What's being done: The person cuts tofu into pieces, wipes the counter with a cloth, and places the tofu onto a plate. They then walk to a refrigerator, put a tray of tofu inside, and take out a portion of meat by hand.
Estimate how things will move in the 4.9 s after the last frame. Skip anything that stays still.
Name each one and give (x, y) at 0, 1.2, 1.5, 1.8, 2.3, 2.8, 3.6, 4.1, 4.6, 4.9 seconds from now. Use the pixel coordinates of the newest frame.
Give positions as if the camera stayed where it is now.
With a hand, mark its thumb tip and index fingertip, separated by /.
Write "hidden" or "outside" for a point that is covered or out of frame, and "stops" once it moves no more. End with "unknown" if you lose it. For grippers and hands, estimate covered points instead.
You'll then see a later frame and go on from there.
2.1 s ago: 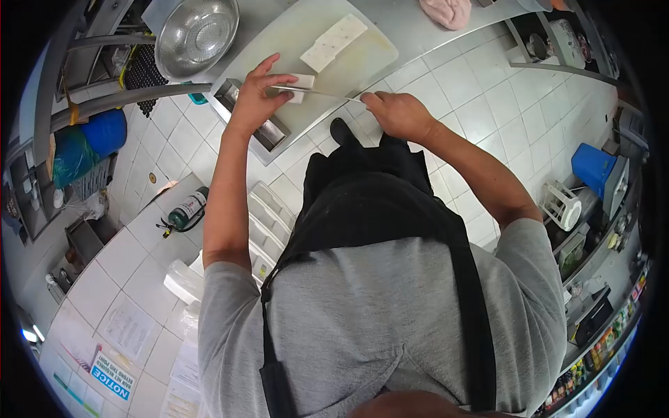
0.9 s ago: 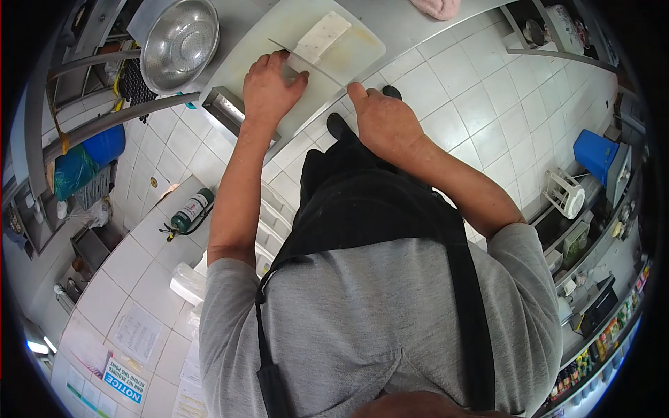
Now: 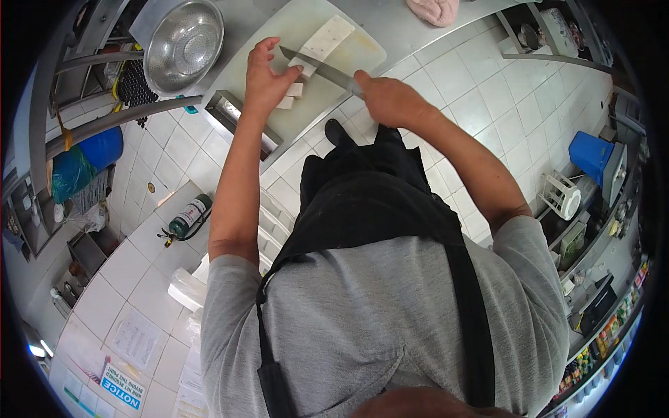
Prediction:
steel cleaver knife: (331, 73) (356, 41) (357, 40) (358, 42) (358, 44) (351, 40) (345, 48) (343, 52) (348, 54) (351, 54)
left hand: (294, 62)/(273, 39) (334, 54)/(315, 29) (333, 52)/(316, 28) (335, 53)/(315, 31) (333, 49)/(316, 28) (330, 54)/(308, 33) (330, 55)/(307, 38) (316, 49)/(302, 40) (309, 47)/(314, 28) (311, 50)/(316, 35)
right hand: (371, 95)/(367, 83) (401, 86)/(393, 65) (404, 87)/(395, 67) (399, 87)/(397, 73) (396, 74)/(393, 61) (395, 81)/(392, 68) (389, 90)/(386, 78) (381, 87)/(379, 78) (386, 76)/(386, 66) (394, 80)/(392, 68)

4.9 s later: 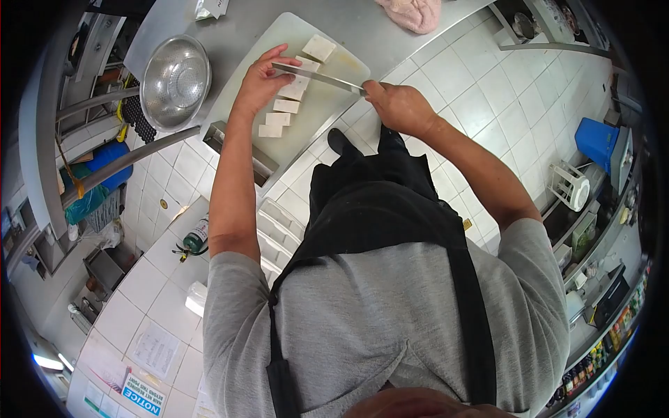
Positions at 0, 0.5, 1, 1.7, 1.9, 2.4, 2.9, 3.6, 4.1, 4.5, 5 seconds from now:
steel cleaver knife: (329, 80) (336, 53) (335, 53) (344, 55) (348, 50) (347, 49) (304, 14) (301, 24) stops
white tofu piece: hidden (326, 38) (326, 38) (326, 38) (326, 38) (326, 38) (326, 38) (316, 44) (316, 37) outside outside
white tofu piece: hidden (315, 51) (316, 50) (318, 48) (322, 49) (322, 49) (322, 49) (315, 49) (312, 44) outside outside
left hand: (293, 79)/(296, 63) (329, 59)/(303, 46) (326, 58)/(305, 45) (309, 48)/(293, 37) (315, 45)/(312, 24) (314, 54)/(320, 39) (304, 112)/(299, 97) (309, 128)/(307, 109) (322, 37)/(306, 30) outside outside
right hand: (376, 100)/(373, 89) (392, 90)/(382, 71) (390, 93)/(381, 75) (381, 74)/(377, 60) (387, 62)/(383, 49) (398, 52)/(395, 42) (355, 13)/(335, 8) (326, 49)/(316, 33) (335, 51)/(310, 17) outside outside

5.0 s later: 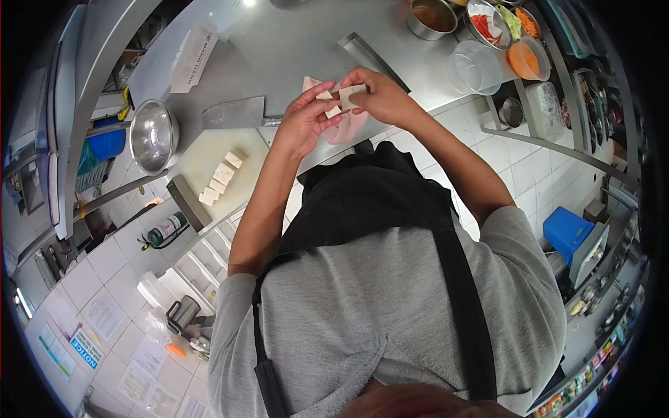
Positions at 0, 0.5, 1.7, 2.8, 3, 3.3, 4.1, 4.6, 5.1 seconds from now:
white tofu piece: (353, 96) (355, 43) (350, 39) stops
white tofu piece: (328, 103) (306, 131) (345, 90) (369, 61) (365, 55) (363, 54) (360, 47) stops
left hand: (330, 100)/(332, 83) (304, 127)/(309, 111) (302, 90)/(332, 83) (249, 166)/(270, 146) (245, 172)/(267, 153) (242, 180)/(262, 161) (237, 196)/(251, 178) (227, 201)/(232, 193) (229, 180)/(216, 162)
right hand: (351, 97)/(344, 88) (361, 47)/(365, 39) (347, 103)/(347, 80) (376, 66)/(370, 52) (371, 61)/(366, 48) (375, 62)/(368, 49) (359, 59)/(354, 45) (229, 164)/(227, 152) (251, 167)/(238, 160)

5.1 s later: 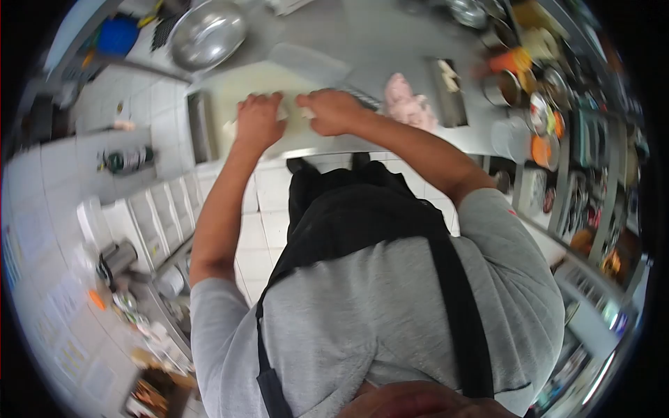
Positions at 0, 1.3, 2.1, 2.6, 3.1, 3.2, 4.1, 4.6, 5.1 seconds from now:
white tofu piece: (307, 108) (459, 100) (455, 93) stops
white tofu piece: (280, 111) (326, 97) (353, 128) (395, 129) (424, 119) (436, 122) (466, 106) (460, 107) (455, 107)
left hand: (281, 121)/(278, 96) (329, 100)/(337, 92) (355, 128)/(362, 120) (394, 127)/(396, 122) (421, 110)/(430, 117) (430, 110)/(437, 117) (393, 126)/(396, 128) (315, 168)/(326, 154) (188, 236)/(212, 198)
right hand: (317, 120)/(303, 106) (465, 110)/(467, 105) (464, 105)/(459, 87) (465, 103)/(464, 91) (457, 127)/(463, 98) (451, 134)/(458, 104) (468, 114)/(474, 100) (439, 104)/(440, 82) (410, 115)/(404, 98)

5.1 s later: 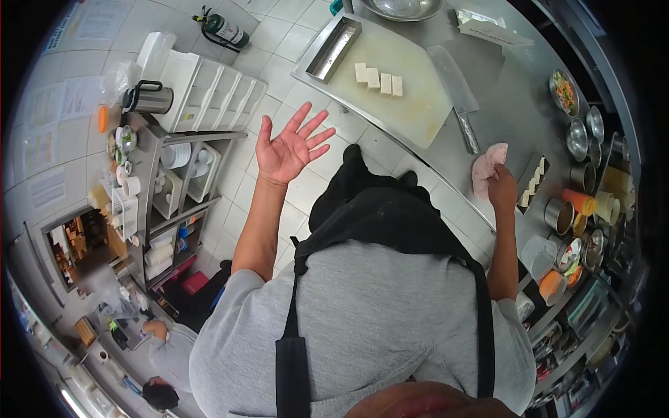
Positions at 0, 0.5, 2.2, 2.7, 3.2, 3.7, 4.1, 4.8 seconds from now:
pink cloth: (487, 169) (493, 182) (485, 166) stops
round white plate: hidden hidden (187, 155) (187, 155) (185, 157) (183, 158) (180, 176) (284, 149)
left hand: (262, 116)/(311, 105) (266, 99)/(313, 100) (181, 169)/(182, 166) (182, 166)/(179, 163) (180, 167)/(179, 170) (177, 175)/(177, 174) (182, 185)/(182, 180) (260, 163)/(271, 148)
right hand: (492, 178)/(497, 163) (495, 189)/(502, 181) (350, 121)/(360, 110) (341, 127)/(354, 119) (359, 124)/(374, 119) (346, 75)/(393, 73) (355, 77)/(382, 70) (383, 89)/(391, 73)

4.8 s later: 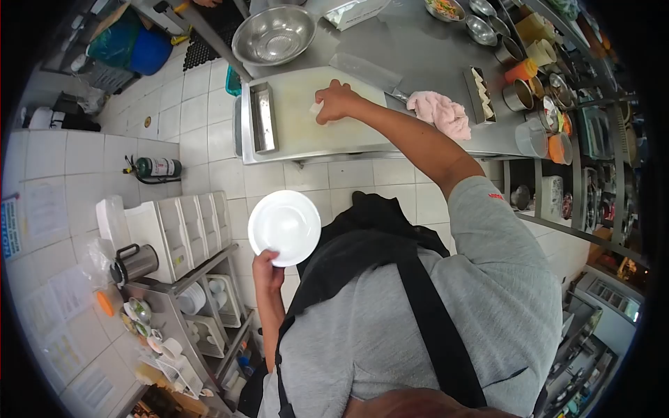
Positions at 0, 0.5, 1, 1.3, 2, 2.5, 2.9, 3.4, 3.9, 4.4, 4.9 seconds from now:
pink cloth: (441, 113) (441, 113) (441, 113) (441, 113) (441, 113) (433, 112) (455, 26) outside outside (422, 13) (431, 78)
round white plate: (284, 228) (320, 143) (364, 91) (410, 69) (408, 40) (397, 34) stops
row of tofu slices: (318, 108) (320, 117) (369, 84) (415, 62) (409, 38) (396, 32) stops
left hand: (275, 253)/(273, 235) (293, 141)/(303, 146) (332, 80)/(345, 86) (384, 56)/(390, 66) (360, 4)/(338, 1) (334, 49)/(321, 48) (338, 98)/(335, 92) (331, 188)/(328, 182) (320, 222)/(322, 224) (317, 175)/(319, 171) (431, 110)/(415, 98)
right hand: (326, 120)/(320, 103) (327, 126)/(322, 109) (413, 76)/(405, 73) (441, 68)/(434, 61) (428, 43)/(429, 39) (438, 108)/(434, 98) (468, 14)/(466, 10) outside outside (417, 11)/(419, 11) (425, 79)/(426, 77)

